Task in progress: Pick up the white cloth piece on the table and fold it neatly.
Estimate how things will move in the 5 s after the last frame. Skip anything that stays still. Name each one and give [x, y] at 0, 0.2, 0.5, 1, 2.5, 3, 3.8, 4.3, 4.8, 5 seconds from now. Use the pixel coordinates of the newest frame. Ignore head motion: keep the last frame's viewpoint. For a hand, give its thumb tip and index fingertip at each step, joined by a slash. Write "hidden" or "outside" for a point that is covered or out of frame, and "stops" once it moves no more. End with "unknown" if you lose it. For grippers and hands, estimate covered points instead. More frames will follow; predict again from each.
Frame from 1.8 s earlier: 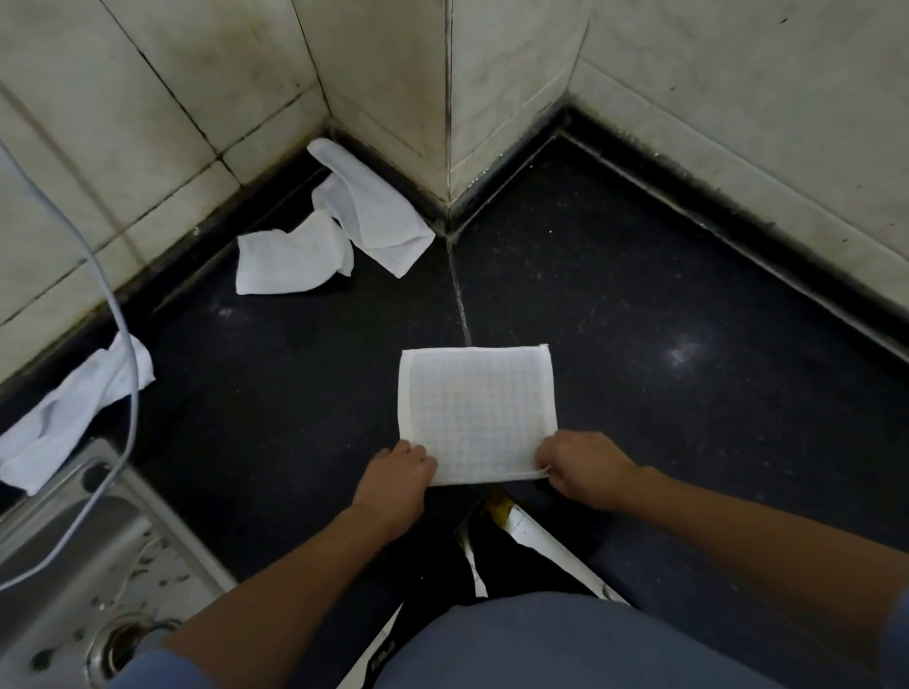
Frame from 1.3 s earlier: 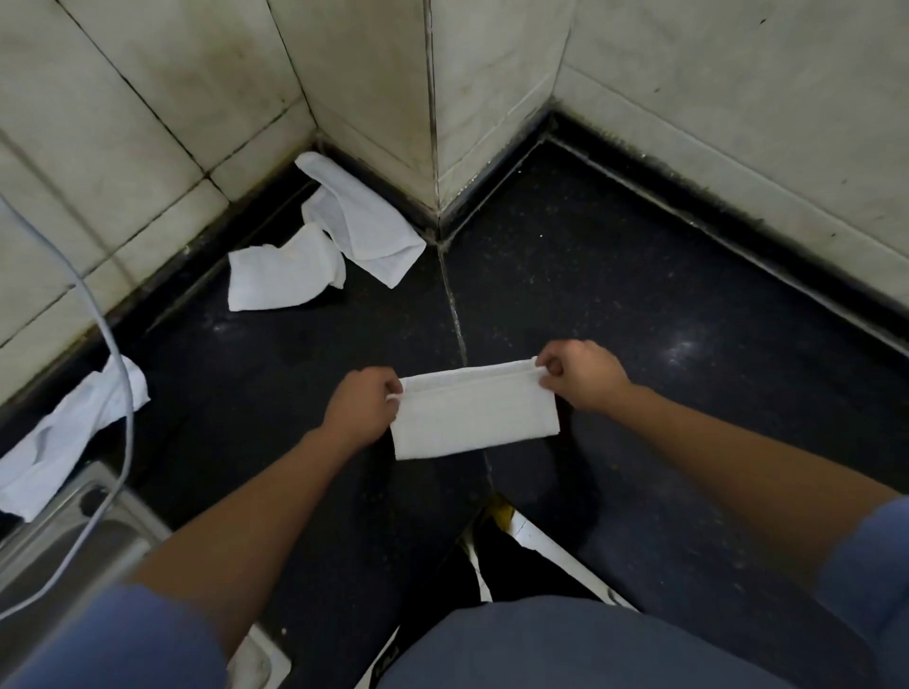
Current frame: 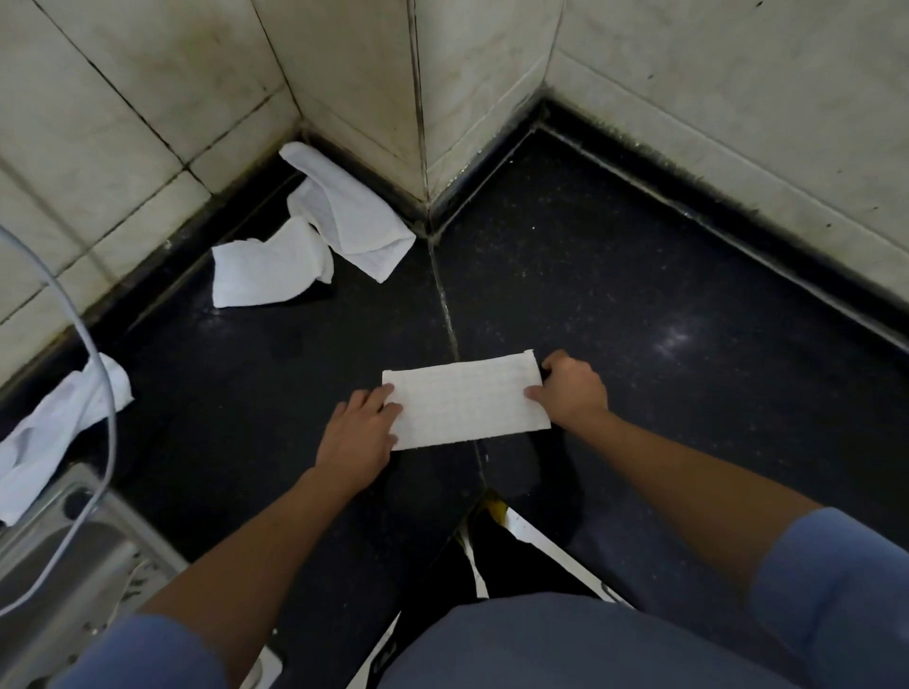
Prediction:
white checked cloth: [466, 402] [466, 401] [444, 402] [420, 410] [426, 418] [696, 506] outside hidden hidden hidden
left hand: [392, 434]/[397, 405] [393, 432]/[399, 399] [373, 434]/[369, 412] [334, 462]/[331, 446] [323, 468]/[316, 441] [535, 429]/[540, 401] outside outside outside outside
right hand: [526, 389]/[546, 369] [530, 383]/[539, 383] [478, 375]/[493, 376] [387, 409]/[400, 405] [423, 413]/[424, 398] [702, 481]/[717, 487] outside unknown

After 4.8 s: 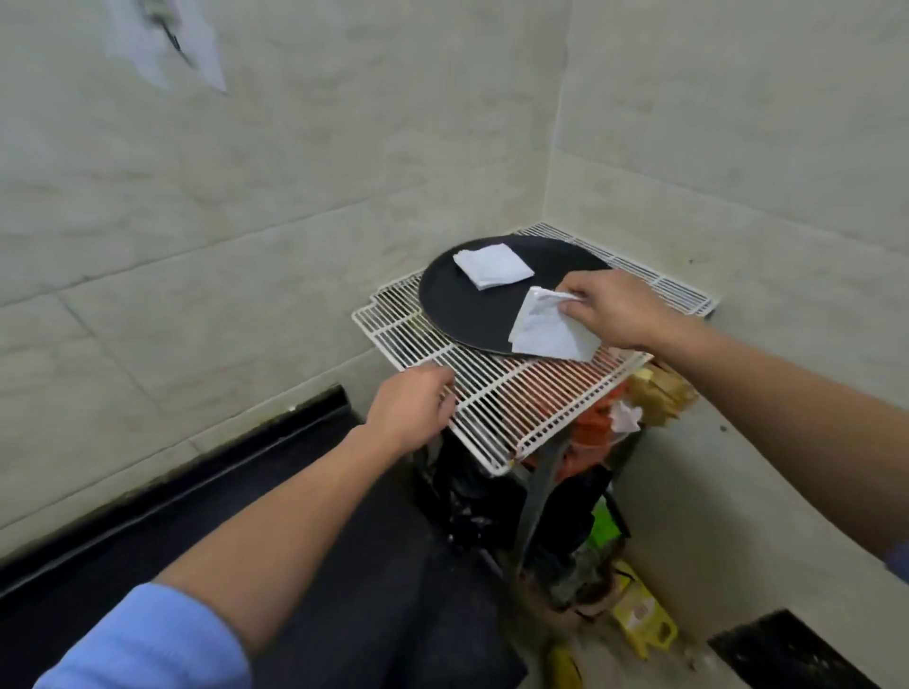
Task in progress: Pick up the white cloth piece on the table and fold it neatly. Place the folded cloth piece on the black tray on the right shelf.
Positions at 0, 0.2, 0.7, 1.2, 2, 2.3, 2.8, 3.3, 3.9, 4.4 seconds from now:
white checked cloth: [551, 328] [555, 310] [520, 306] [517, 305] hidden hidden hidden hidden hidden hidden
left hand: [452, 393]/[451, 390] [480, 348]/[475, 342] [487, 337]/[482, 334] [485, 340]/[482, 339] outside unknown
right hand: [561, 304]/[556, 302] [550, 282]/[547, 284] [507, 288]/[500, 284] [508, 300]/[493, 289] outside outside unknown

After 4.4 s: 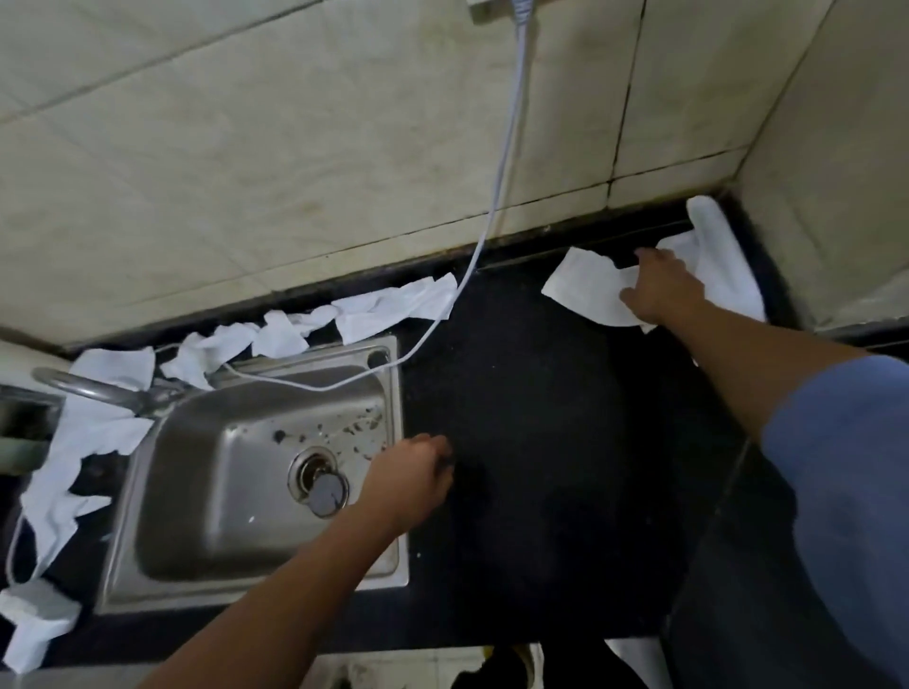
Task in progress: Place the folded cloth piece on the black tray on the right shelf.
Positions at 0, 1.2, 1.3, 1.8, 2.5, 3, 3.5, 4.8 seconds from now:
white checked cloth: [596, 288] [561, 461] [563, 467] [520, 478] [533, 495] [534, 504] [534, 491] [533, 487]
left hand: [453, 458]/[451, 449] [484, 493]/[493, 475] [479, 498]/[484, 489] [481, 479]/[489, 452] [502, 547]/[505, 531] [442, 585]/[456, 576] [466, 455]/[465, 459] [462, 499]/[473, 469]
right hand: [620, 291]/[645, 248] [590, 468]/[596, 451] [617, 468]/[634, 441] [566, 480]/[561, 456] [583, 567]/[572, 523] [615, 618]/[606, 609] [606, 470]/[611, 469] [597, 484]/[612, 477]

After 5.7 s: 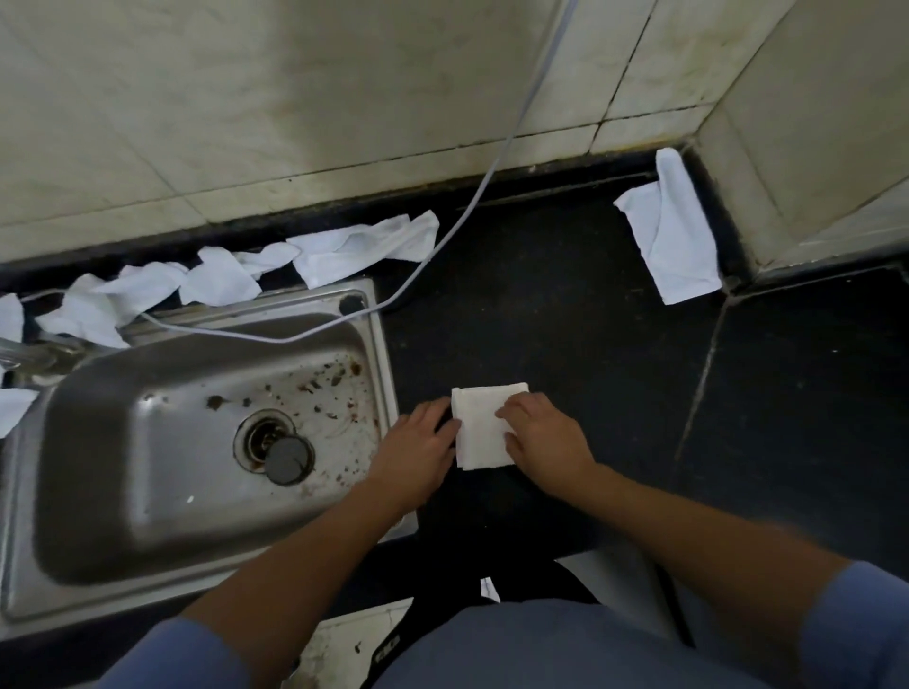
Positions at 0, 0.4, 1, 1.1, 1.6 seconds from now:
white checked cloth: [489, 425] [495, 423] [493, 431] [496, 425] [648, 537]
left hand: [451, 455]/[455, 422] [471, 456]/[473, 408] [388, 502]/[379, 478] [397, 483]/[388, 457] [485, 476]/[486, 453]
right hand: [506, 440]/[500, 411] [520, 451]/[521, 398] [496, 415]/[492, 405] [502, 416]/[500, 403] [653, 515]/[665, 505]

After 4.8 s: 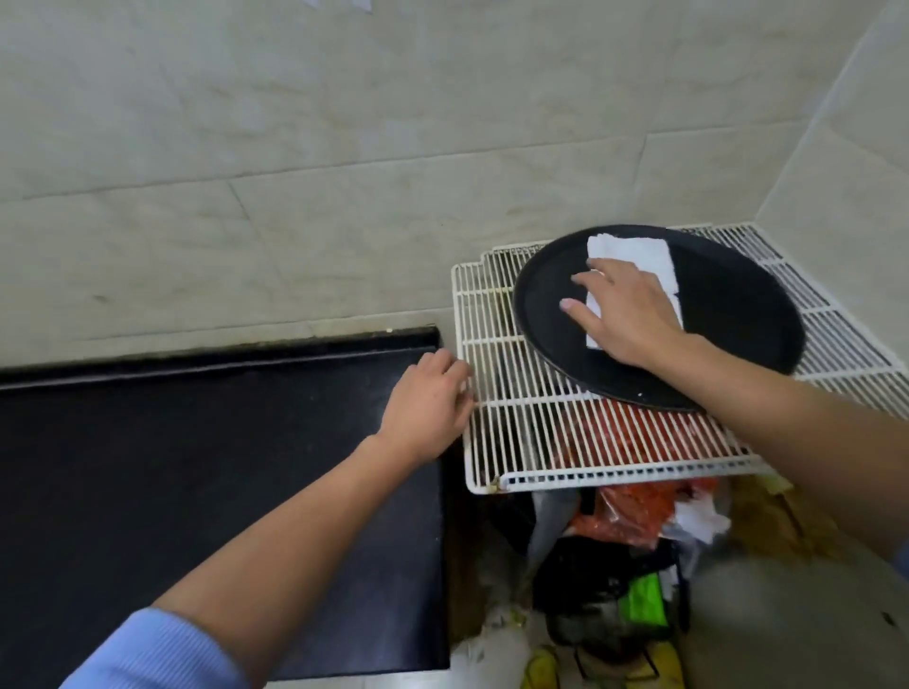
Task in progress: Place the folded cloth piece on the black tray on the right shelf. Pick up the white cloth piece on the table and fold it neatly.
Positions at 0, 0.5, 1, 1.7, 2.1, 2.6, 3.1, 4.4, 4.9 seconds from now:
left hand: [470, 391]/[468, 375] outside outside outside outside outside outside outside outside
right hand: [568, 301]/[578, 277] [120, 570]/[155, 530] outside outside outside outside outside outside outside

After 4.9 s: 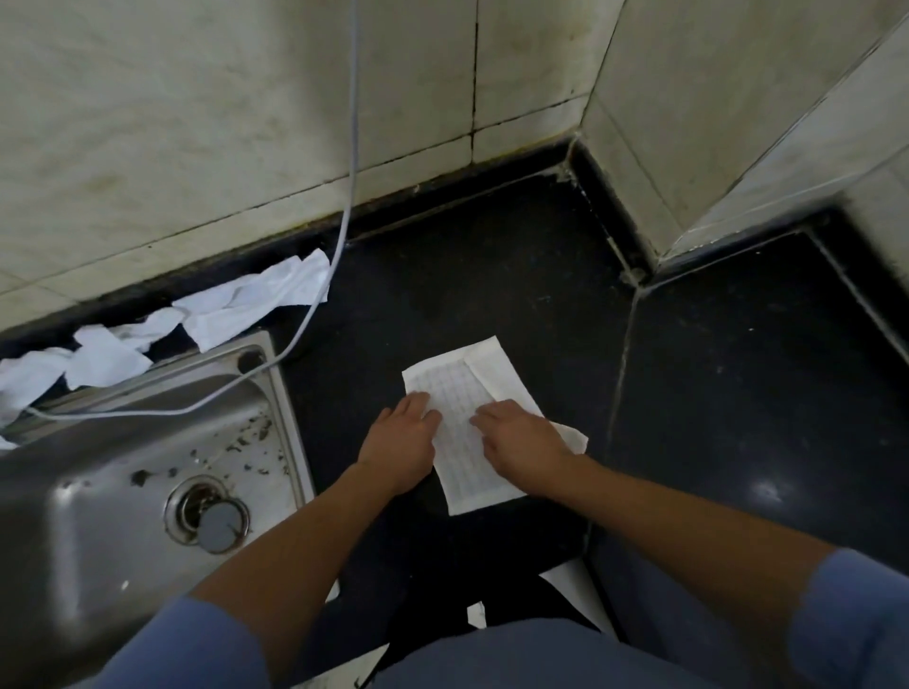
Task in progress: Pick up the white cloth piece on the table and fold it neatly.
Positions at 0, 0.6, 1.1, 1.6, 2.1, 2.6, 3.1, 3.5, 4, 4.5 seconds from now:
white checked cloth: [480, 423] [492, 414] [491, 414] [498, 456] [495, 427] [492, 427] [494, 426] [472, 428] [459, 429] [456, 428]
left hand: [428, 436]/[437, 406] [461, 471]/[468, 453] [486, 502]/[482, 477] [443, 524]/[441, 530] [429, 406]/[418, 413] [441, 468]/[435, 473] [431, 461]/[439, 431] [386, 469]/[388, 435] [387, 469]/[390, 438] [432, 461]/[431, 411]
right hand: [486, 435]/[471, 410] [518, 386]/[503, 347] [586, 509]/[573, 481] [577, 514]/[572, 513] [552, 383]/[557, 379] [555, 447]/[555, 445] [556, 418]/[574, 402] [496, 406]/[502, 403] [453, 424]/[453, 409] [473, 449]/[476, 393]

